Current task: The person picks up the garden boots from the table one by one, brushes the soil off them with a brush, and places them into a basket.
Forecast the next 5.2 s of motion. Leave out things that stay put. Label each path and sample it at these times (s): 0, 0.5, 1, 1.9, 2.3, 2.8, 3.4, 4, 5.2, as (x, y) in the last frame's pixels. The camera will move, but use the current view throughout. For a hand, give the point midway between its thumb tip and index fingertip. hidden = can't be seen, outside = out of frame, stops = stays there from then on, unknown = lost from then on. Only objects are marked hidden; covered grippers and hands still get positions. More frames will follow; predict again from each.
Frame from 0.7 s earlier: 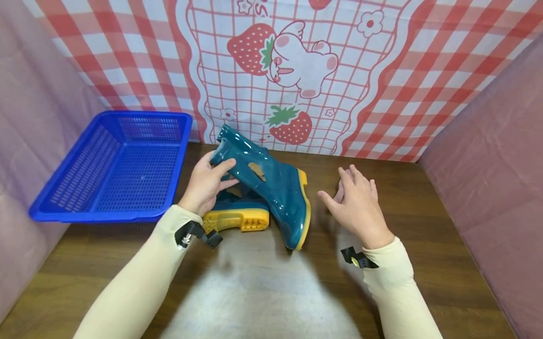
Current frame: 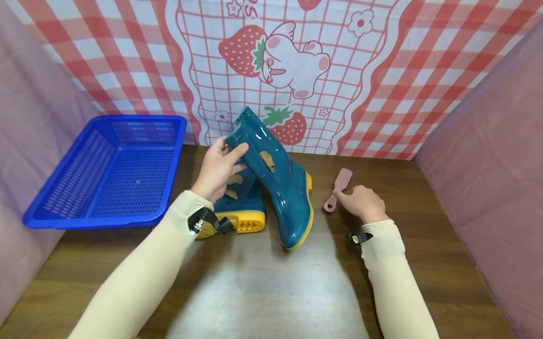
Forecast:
teal rubber boot with yellow sole: (278, 177) (277, 177) (289, 172) (286, 171) (283, 163) (267, 158) stops
pink scrubbing brush: (339, 187) (340, 187) (360, 168) (376, 140) (387, 134) (303, 156) (294, 158) (293, 157) (282, 161)
brown clump of soil: (267, 161) (270, 168) (301, 157) (286, 164) (284, 156) (268, 159) (263, 161) (261, 158) (263, 165)
left hand: (251, 141) (267, 157) (293, 143) (276, 144) (268, 149) (253, 144) (251, 151) (246, 144) (251, 149)
right hand: (345, 197) (348, 202) (368, 182) (379, 156) (378, 156) (319, 168) (310, 169) (313, 169) (301, 172)

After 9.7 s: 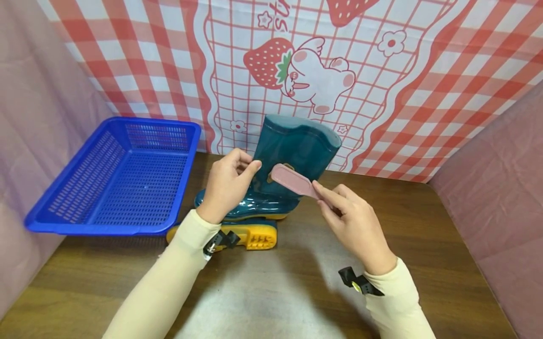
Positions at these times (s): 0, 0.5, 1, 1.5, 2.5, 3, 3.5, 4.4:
brown clump of soil: (283, 169) (276, 183) (283, 169) (279, 170) (286, 169) (277, 182) (277, 182) (281, 169)
left hand: (263, 163) (266, 166) (262, 162) (263, 162) (272, 170) (267, 167) stops

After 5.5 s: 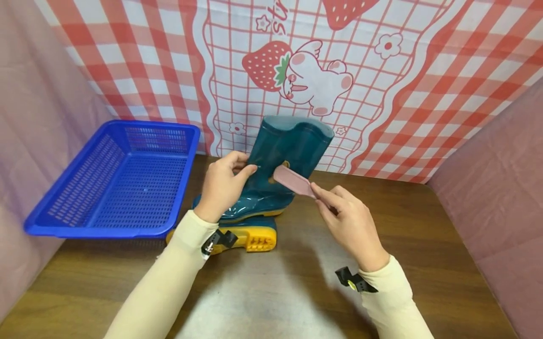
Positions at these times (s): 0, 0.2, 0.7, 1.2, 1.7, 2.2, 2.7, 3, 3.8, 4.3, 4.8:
pink scrubbing brush: (300, 185) (301, 185) (301, 182) (303, 183) (301, 179) (301, 195) (301, 191) (299, 200) (297, 194) (301, 192) (292, 192)
brown clump of soil: (280, 169) (280, 168) (275, 180) (275, 180) (278, 186) (290, 180) (293, 177) (292, 187) (301, 209) (307, 224) (307, 224)
right hand: (318, 193) (319, 194) (319, 192) (321, 193) (320, 192) (319, 202) (318, 199) (316, 207) (316, 202) (319, 198) (312, 199)

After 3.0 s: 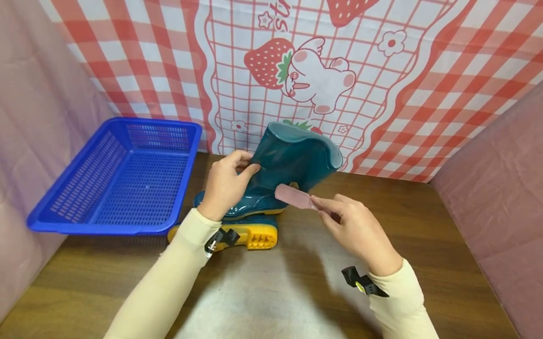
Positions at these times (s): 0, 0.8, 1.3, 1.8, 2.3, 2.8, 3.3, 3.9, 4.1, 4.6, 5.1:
pink scrubbing brush: (300, 199) (299, 193) (302, 190) (293, 190) (292, 185) (299, 193) (289, 189) (288, 195) (295, 194) (292, 196) (304, 195)
brown clump of soil: (294, 186) (304, 208) (310, 223) stops
right hand: (318, 205) (318, 200) (321, 197) (313, 197) (314, 195) (316, 199) (310, 197) (309, 202) (313, 201) (312, 203) (322, 199)

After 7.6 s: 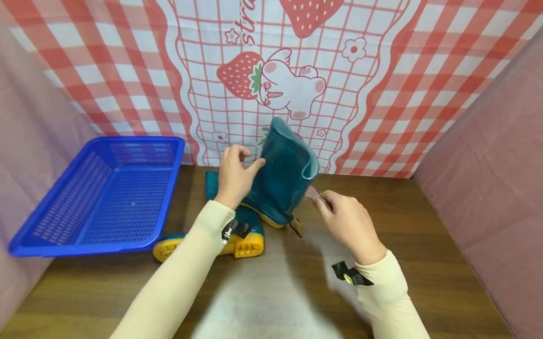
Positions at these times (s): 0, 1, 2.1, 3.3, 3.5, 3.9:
teal rubber boot with yellow sole: (277, 179) (268, 162) (256, 177) stops
pink scrubbing brush: (313, 195) (325, 177) (299, 176) (284, 197) (276, 190) (267, 189)
left hand: (266, 159) (280, 164) (243, 162) (239, 163) (240, 165) (244, 167)
right hand: (320, 202) (334, 188) (313, 188) (298, 205) (294, 200) (287, 196)

